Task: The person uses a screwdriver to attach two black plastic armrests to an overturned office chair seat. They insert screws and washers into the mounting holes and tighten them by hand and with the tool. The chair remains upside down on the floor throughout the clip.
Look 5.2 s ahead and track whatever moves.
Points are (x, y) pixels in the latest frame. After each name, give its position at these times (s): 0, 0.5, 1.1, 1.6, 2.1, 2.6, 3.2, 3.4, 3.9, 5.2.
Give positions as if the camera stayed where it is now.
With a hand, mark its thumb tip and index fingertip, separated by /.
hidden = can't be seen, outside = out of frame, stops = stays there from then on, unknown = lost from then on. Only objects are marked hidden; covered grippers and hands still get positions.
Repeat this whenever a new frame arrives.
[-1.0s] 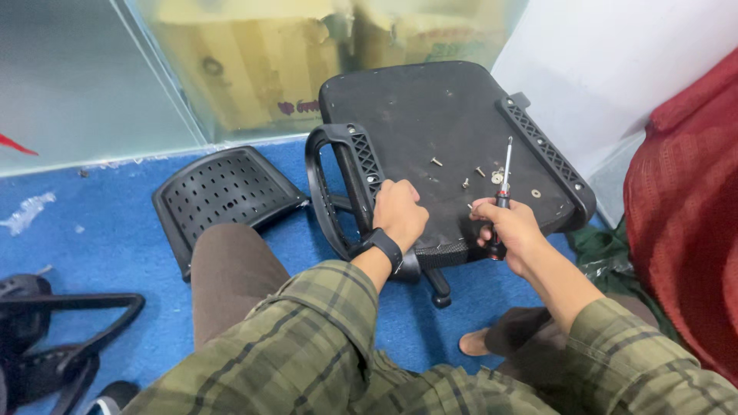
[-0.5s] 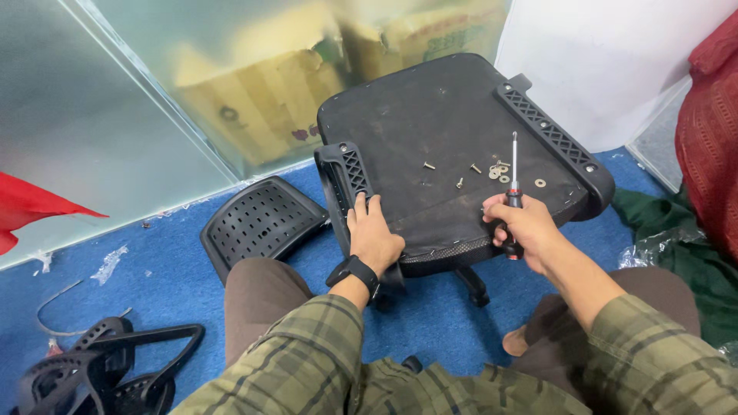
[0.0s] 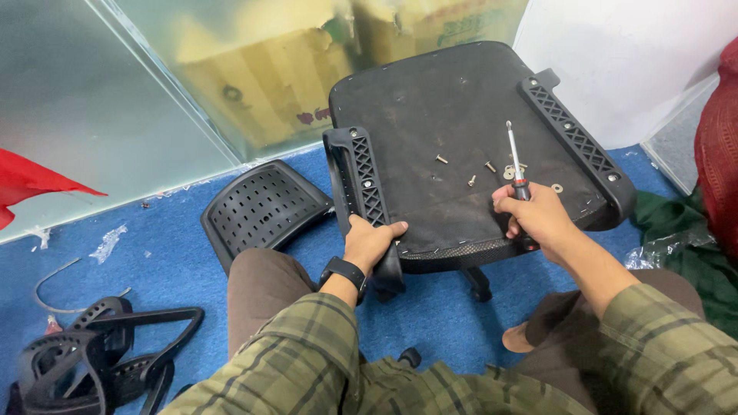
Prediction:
black chair seat with armrests: (459, 152) (457, 153) (452, 150) (451, 154) (459, 149) (459, 155) (458, 156) (466, 153) (470, 157) (455, 122)
screwdriver with black and red handle: (520, 184) (490, 194) (478, 193) (447, 192) (488, 168) (557, 158) (619, 125) (605, 138) hidden hidden
small silver screw: hidden hidden (449, 213) (454, 218) (460, 224) stops
left hand: (402, 225)/(363, 220) (375, 222)/(342, 216) (366, 222)/(335, 209) (392, 219)/(377, 199) (428, 203)/(413, 190) (375, 174)/(365, 172) (354, 177)/(359, 186) (355, 178)/(363, 189) (326, 166)/(362, 190) (345, 106)/(360, 121)
right hand: (497, 205)/(496, 200) (468, 217)/(465, 213) (451, 219)/(456, 214) (440, 214)/(446, 204) (469, 186)/(473, 192) (535, 178)/(531, 176) (590, 132)/(595, 140) (587, 137)/(589, 149) (593, 144)/(585, 167) (550, 98)/(541, 111)

